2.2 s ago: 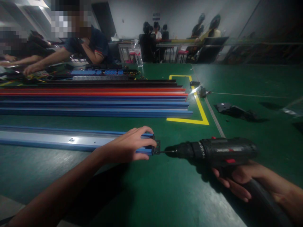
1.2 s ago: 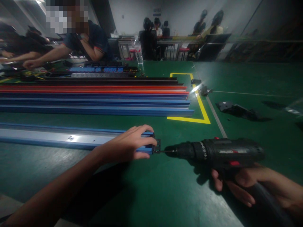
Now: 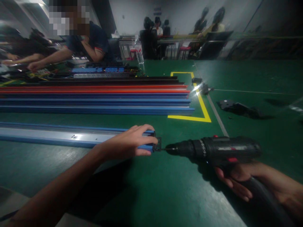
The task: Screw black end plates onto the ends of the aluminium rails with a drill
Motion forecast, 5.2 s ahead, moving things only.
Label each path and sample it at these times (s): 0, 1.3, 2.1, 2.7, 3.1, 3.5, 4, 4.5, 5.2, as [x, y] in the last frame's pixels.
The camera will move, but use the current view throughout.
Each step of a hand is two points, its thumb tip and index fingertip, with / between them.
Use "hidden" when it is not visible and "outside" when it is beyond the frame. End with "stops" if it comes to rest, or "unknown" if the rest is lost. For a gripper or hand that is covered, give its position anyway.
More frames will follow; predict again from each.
black cordless drill: [228, 153] [228, 153] [227, 152] [227, 153] [227, 152] [226, 152] [231, 144] [227, 145] [225, 145]
left hand: [147, 153]/[156, 146] [147, 152]/[157, 143] [148, 152]/[156, 143] [147, 152]/[156, 143] [147, 152]/[155, 143] [147, 152]/[156, 143] [148, 153]/[158, 134] [148, 153]/[156, 128] [149, 152]/[156, 129]
right hand: [232, 174]/[220, 175] [234, 176]/[220, 176] [234, 175]/[217, 174] [232, 176]/[219, 175] [232, 175]/[217, 174] [233, 174]/[216, 172] [235, 164]/[219, 161] [229, 165]/[213, 161] [226, 164]/[210, 161]

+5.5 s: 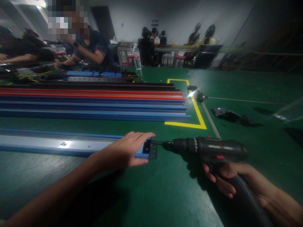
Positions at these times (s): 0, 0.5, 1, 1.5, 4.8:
left hand: [145, 161]/[154, 137] [145, 161]/[153, 136] [145, 161]/[153, 135] [146, 160]/[153, 135] [76, 125]/[82, 118]
right hand: [222, 172]/[207, 170] [218, 167]/[209, 168] stops

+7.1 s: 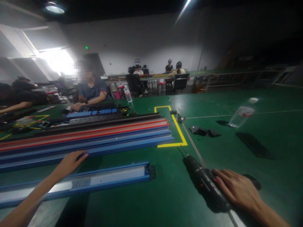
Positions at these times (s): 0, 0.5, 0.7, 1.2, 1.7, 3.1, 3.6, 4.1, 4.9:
black cordless drill: [211, 189] [222, 176] [231, 172] stops
blue aluminium rail: [85, 154] [85, 154] [85, 154] [77, 155] [74, 158] [73, 163] [77, 164] stops
blue aluminium rail: [87, 146] [87, 146] [87, 146] [87, 146] [87, 146] [87, 146] [83, 145] [83, 144] [81, 147]
left hand: [88, 155]/[86, 154] [70, 159]/[72, 156] [70, 159]/[71, 155] [69, 157]/[71, 156] [63, 162]/[67, 160] [69, 157]/[66, 160] [85, 147]/[85, 143] [87, 147]/[84, 145] [86, 148]/[84, 146]
right hand: [217, 177]/[211, 173] [229, 166]/[221, 162] [218, 156]/[211, 148] [165, 142]/[162, 142] [165, 144]/[164, 145] [163, 146]/[164, 143] [162, 134]/[162, 132] [161, 136]/[162, 131] [162, 138]/[162, 131]

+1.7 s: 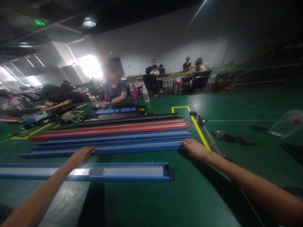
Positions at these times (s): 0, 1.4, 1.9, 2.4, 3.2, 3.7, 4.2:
left hand: [94, 152]/[96, 150] [99, 148]/[96, 150] [110, 141]/[110, 137] [111, 141]/[109, 139] [111, 142]/[109, 140] [110, 143]/[108, 142] unknown
right hand: [185, 147]/[183, 148] [183, 150]/[184, 146] [181, 136]/[181, 134] [180, 138]/[180, 133] [181, 141]/[181, 133] [181, 144]/[182, 134] [181, 144]/[182, 137]

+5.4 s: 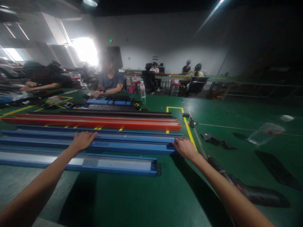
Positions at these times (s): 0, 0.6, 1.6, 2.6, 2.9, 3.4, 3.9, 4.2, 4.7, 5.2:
black aluminium rail: [102, 115] [102, 115] [102, 115] [102, 115] [102, 115] [102, 115] [102, 115] [102, 115] [102, 115] [109, 115]
left hand: [96, 135]/[94, 136] [98, 134]/[94, 136] [108, 127]/[107, 123] [107, 126]/[105, 127] [107, 126]/[105, 128] [106, 126]/[104, 129] [106, 126]/[104, 129] [106, 126]/[104, 128] [130, 122]/[130, 119] [137, 123]/[134, 120]
right hand: [173, 142]/[175, 143] [173, 142]/[176, 143] [170, 130]/[173, 124] [171, 132]/[172, 129] [171, 133]/[174, 132] [172, 134]/[176, 135] [172, 135]/[176, 135] [172, 135]/[176, 135] [165, 125]/[170, 119] [162, 127]/[169, 120]

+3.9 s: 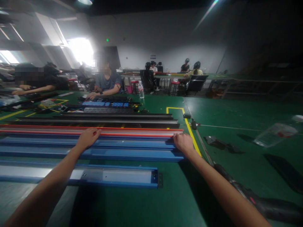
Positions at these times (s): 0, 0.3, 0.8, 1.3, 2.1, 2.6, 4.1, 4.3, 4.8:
left hand: [101, 131]/[99, 134] [101, 131]/[99, 133] [128, 126]/[127, 122] [135, 126]/[133, 123] [134, 127]/[132, 125] [134, 127]/[132, 128] [132, 126]/[129, 130] stops
right hand: [174, 139]/[178, 139] [173, 139]/[177, 138] [166, 128]/[170, 121] [162, 130]/[169, 122] [163, 130]/[168, 125] [166, 131]/[169, 128] [167, 132]/[169, 129] [167, 132]/[169, 129] [166, 129]/[170, 123]

